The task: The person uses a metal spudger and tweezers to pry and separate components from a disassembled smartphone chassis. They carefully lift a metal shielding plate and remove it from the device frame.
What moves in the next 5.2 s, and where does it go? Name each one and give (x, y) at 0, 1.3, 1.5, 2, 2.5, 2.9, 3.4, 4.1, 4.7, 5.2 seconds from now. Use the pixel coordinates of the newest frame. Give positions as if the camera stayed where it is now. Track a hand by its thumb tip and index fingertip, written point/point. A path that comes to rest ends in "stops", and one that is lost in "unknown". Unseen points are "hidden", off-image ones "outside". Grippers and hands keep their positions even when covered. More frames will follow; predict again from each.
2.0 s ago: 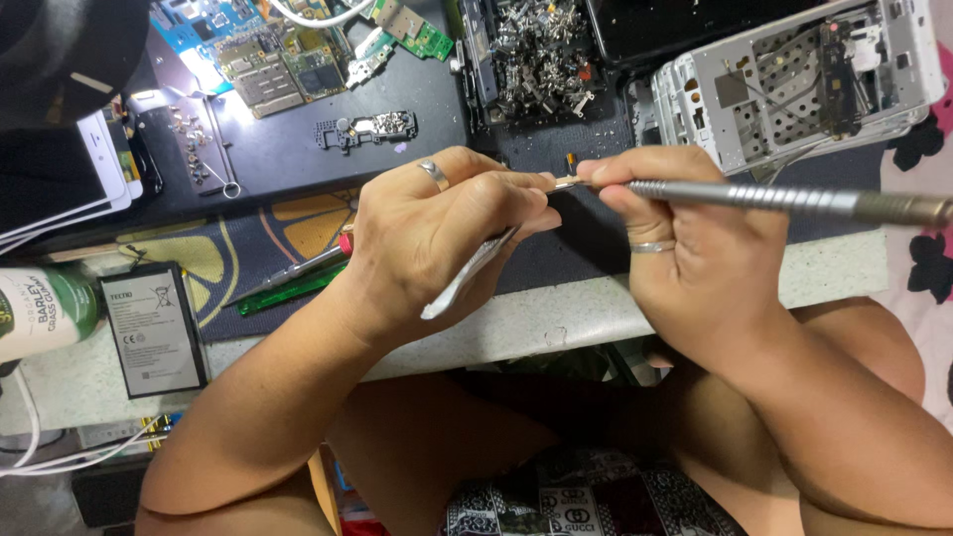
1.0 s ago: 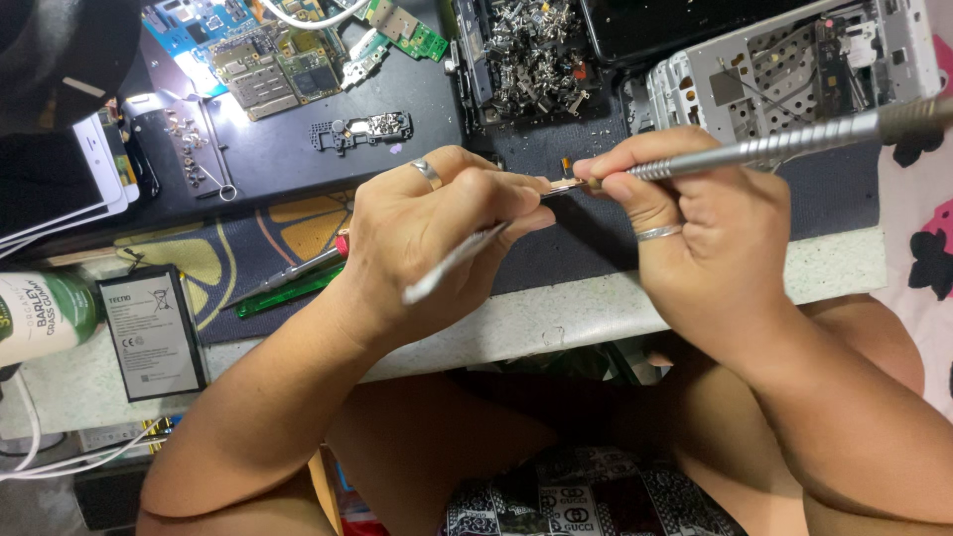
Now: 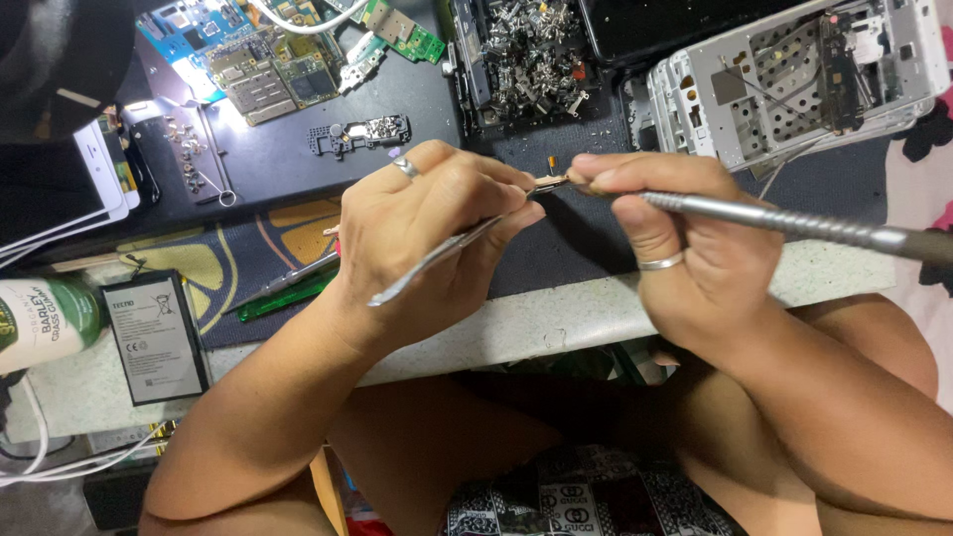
flat metal spudger: (456, 243) (442, 219) (443, 226) (449, 239) (456, 267) (450, 294) (444, 301) (444, 291) (301, 200) (403, 234)
silver ribbed precision knife: (759, 217) (828, 255) (767, 248) (755, 254) (647, 257) (628, 245) (637, 224) (634, 244) (631, 237) (546, 331)
rose-gold phone chassis: (546, 183) (541, 199) (540, 203) (537, 207) (534, 212) (530, 214) (529, 218) (526, 200) (459, 209) (501, 189)
left hand: (534, 213)/(496, 208) (523, 206)/(500, 212) (524, 212)/(498, 220) (515, 225)/(503, 236) (518, 243)/(502, 247) (531, 252)/(503, 259) (528, 262)/(496, 273) (536, 230)/(510, 239) (408, 217)/(388, 218) (456, 218)/(433, 214)
right hand: (619, 196)/(617, 174) (677, 163)/(669, 154) (643, 172)/(649, 155) (642, 172)/(647, 156) (576, 219)/(570, 191) (573, 203)/(574, 195) (586, 200)/(580, 196) (565, 210)/(555, 195) (575, 201)/(568, 193) (556, 241)/(516, 209)

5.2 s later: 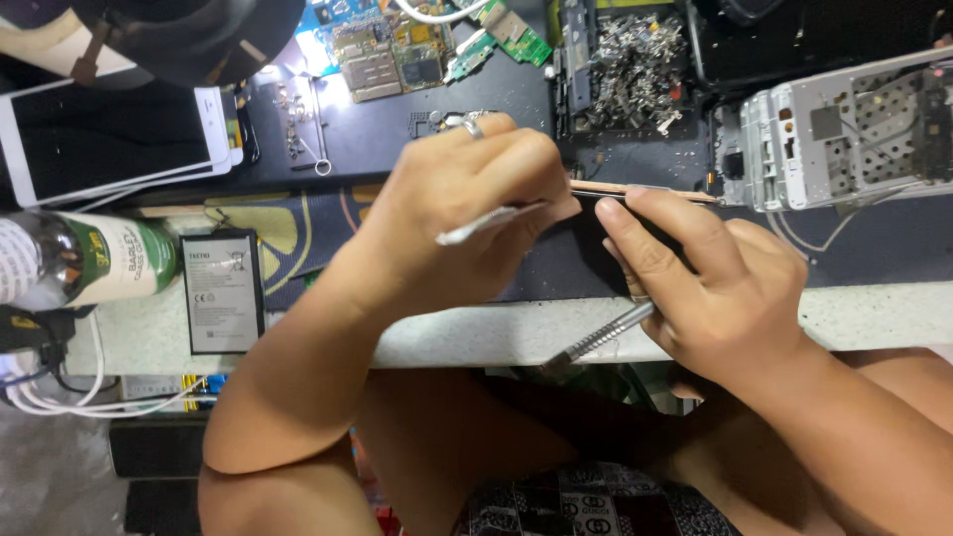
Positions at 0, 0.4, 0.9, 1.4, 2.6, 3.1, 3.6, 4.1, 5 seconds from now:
flat metal spudger: (503, 216) (537, 276) (500, 243) (490, 177) (528, 225) (523, 235) (457, 174) (461, 390) (490, 387)
silver ribbed precision knife: (614, 329) (623, 333) (616, 324) (610, 335) (807, 197) (792, 212) (779, 226) (764, 234) (769, 249)
rose-gold phone chassis: (596, 189) (658, 210) (638, 201) (635, 211) (671, 219) (640, 221) (628, 223) (614, 221) (621, 223)
left hand: (551, 209)/(540, 200) (604, 239)/(603, 232) (555, 213)/(547, 212) (554, 203)/(530, 196) (586, 230)/(573, 226) (586, 230)/(564, 234) (558, 195)/(535, 192) (569, 287)/(533, 286) (573, 281)/(532, 290)
right hand: (629, 247)/(605, 210) (674, 243)/(643, 198) (665, 237)/(640, 202) (649, 245)/(633, 212) (708, 199)/(741, 188) (686, 214)/(729, 196) (660, 217)/(701, 207) (655, 226)/(695, 213) (645, 237)/(686, 220)

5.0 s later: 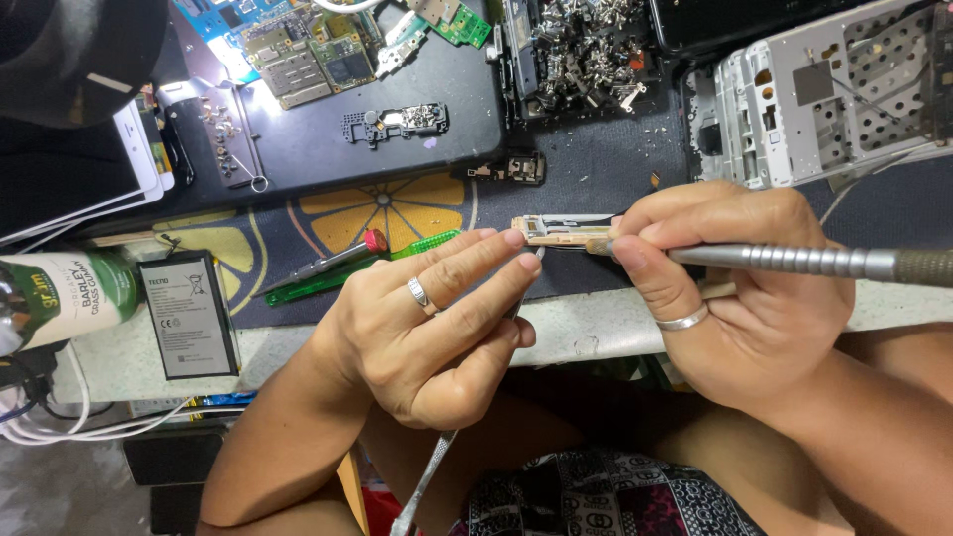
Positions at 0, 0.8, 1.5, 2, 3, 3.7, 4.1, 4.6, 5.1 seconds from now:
flat metal spudger: (445, 439) (529, 441) (452, 384) (587, 451) (467, 290) (465, 331) (562, 438) (485, 257) (462, 335)
silver ribbed precision knife: (774, 258) (774, 274) (767, 283) (749, 297) (744, 285) (772, 249) (766, 237) (760, 226) (768, 228)
rose-gold phone chassis: (593, 231) (594, 228) (592, 231) (615, 219) (569, 234) (577, 234) (571, 235) (579, 235) (579, 232)
left hand: (541, 301)/(490, 322) (558, 288)/(532, 311) (525, 303)/(527, 279) (590, 289)/(555, 319) (532, 263)/(512, 266) (541, 274)/(540, 273) (571, 299)/(538, 312) (557, 246)/(533, 244) (542, 266)/(534, 272)
right hand: (625, 242)/(671, 224) (616, 245)/(670, 228) (619, 262)/(664, 237) (599, 258)/(650, 239) (597, 258)/(645, 237) (613, 237)/(669, 216) (607, 225)/(654, 211) (607, 228)/(654, 210) (614, 224)/(663, 210)

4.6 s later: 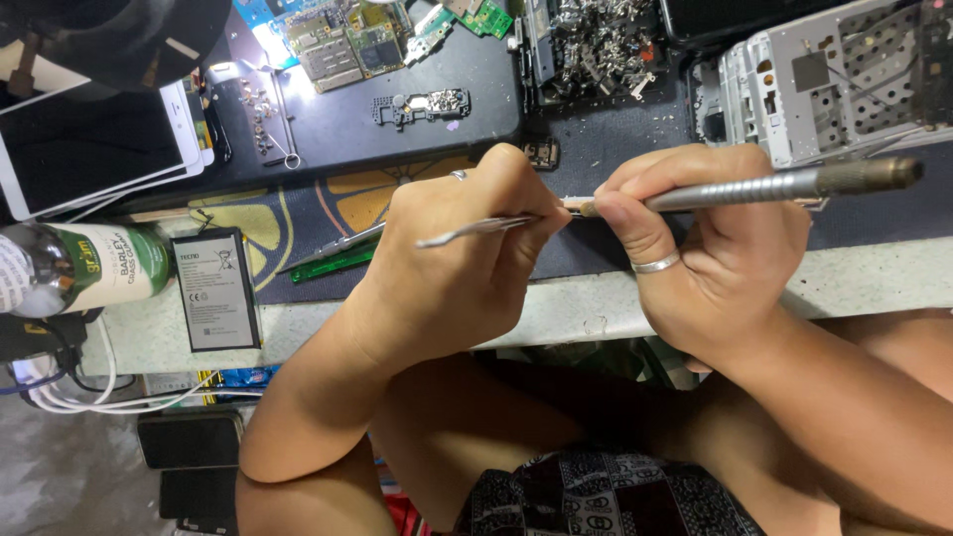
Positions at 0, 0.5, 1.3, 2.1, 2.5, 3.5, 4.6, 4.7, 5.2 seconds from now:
flat metal spudger: (494, 225) (472, 297) (466, 222) (476, 213) (469, 214) (462, 227) (434, 242) (433, 249) (431, 272)
silver ribbed precision knife: (744, 191) (752, 193) (720, 192) (704, 189) (702, 187) (719, 228) (711, 241) (708, 254) (704, 260)
rose-gold phone chassis: (581, 204) (581, 201) (558, 203) (560, 198) (559, 196) (567, 200) stops
left hand: (560, 216)/(538, 211) (547, 236)/(540, 235) (530, 210)/(503, 213) (529, 205)/(498, 196) (528, 206)/(491, 201) (526, 211)/(480, 213) (519, 230)/(477, 229) (512, 234)/(483, 227) (525, 241)/(478, 241)
right hand: (607, 198)/(650, 180) (613, 196)/(657, 181) (609, 189)/(657, 181) (611, 182)/(664, 177) (619, 185)/(668, 177) (616, 209)/(670, 195) (615, 219)/(664, 200) (615, 230)/(662, 209) (604, 237)/(657, 209)

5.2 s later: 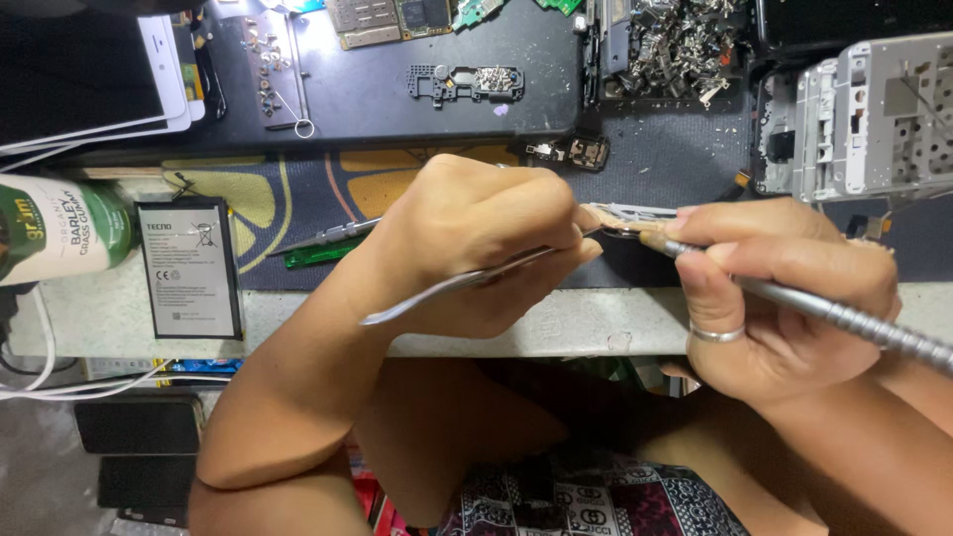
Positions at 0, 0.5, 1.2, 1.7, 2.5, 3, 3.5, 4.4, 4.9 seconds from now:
flat metal spudger: (476, 277) (488, 234) (482, 244) (482, 280) (487, 343) (490, 292) (485, 351) (504, 354) (506, 326)
silver ribbed precision knife: (804, 302) (860, 290) (863, 302) (853, 325) (787, 323) (790, 328) (778, 330) (789, 334) (789, 318)
rose-gold phone chassis: (648, 217) (657, 216) (668, 215) (689, 220) (702, 205) (703, 204) (697, 201) (707, 201) (662, 213)
left hand: (589, 252)/(540, 248) (589, 245)/(555, 233) (602, 241)/(568, 229) (594, 270)/(567, 247) (559, 293)/(568, 260) (594, 238)/(554, 235) (547, 291)/(532, 265) (561, 278)/(550, 261) (565, 275)/(549, 260)
right hand: (680, 258)/(752, 237) (692, 239)/(761, 227) (696, 247)/(760, 234) (703, 268)/(762, 251) (682, 271)/(746, 255) (680, 270)/(747, 256) (667, 276)/(741, 256) (666, 278)/(743, 258) (668, 259)/(727, 255)

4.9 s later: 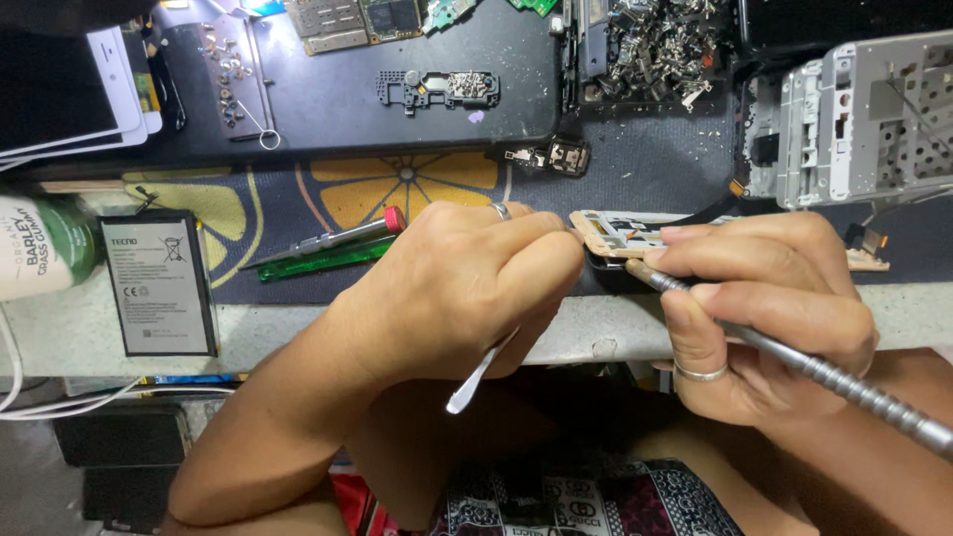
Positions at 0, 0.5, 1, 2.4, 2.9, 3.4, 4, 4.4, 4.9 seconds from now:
flat metal spudger: (490, 357) (480, 327) (493, 271) (487, 231) (483, 205) (485, 203) (496, 230) (494, 223) (477, 228)
silver ribbed precision knife: (789, 354) (796, 341) (806, 306) (847, 269) (853, 276) (860, 300) (841, 339) (821, 354) (812, 376)
rose-gold phone chassis: (655, 235) (644, 234) (633, 236) (635, 215) (635, 215) (652, 224) (660, 222) (656, 223) (670, 226)
left hand: (553, 300)/(535, 288) (552, 265)/(546, 256) (562, 248)/(528, 245) (556, 231)/(530, 227) (556, 216)/(525, 212) (562, 211)/(532, 210) (570, 232)/(538, 225) (565, 236)/(551, 213) (572, 235)/(566, 213)
right hand: (661, 284)/(725, 285) (656, 280)/(727, 275) (671, 247)/(740, 251) (675, 223)/(725, 227) (681, 224)/(736, 228) (683, 239)/(747, 231) (686, 264)/(752, 254) (671, 274)/(739, 263) (674, 277)/(753, 274)

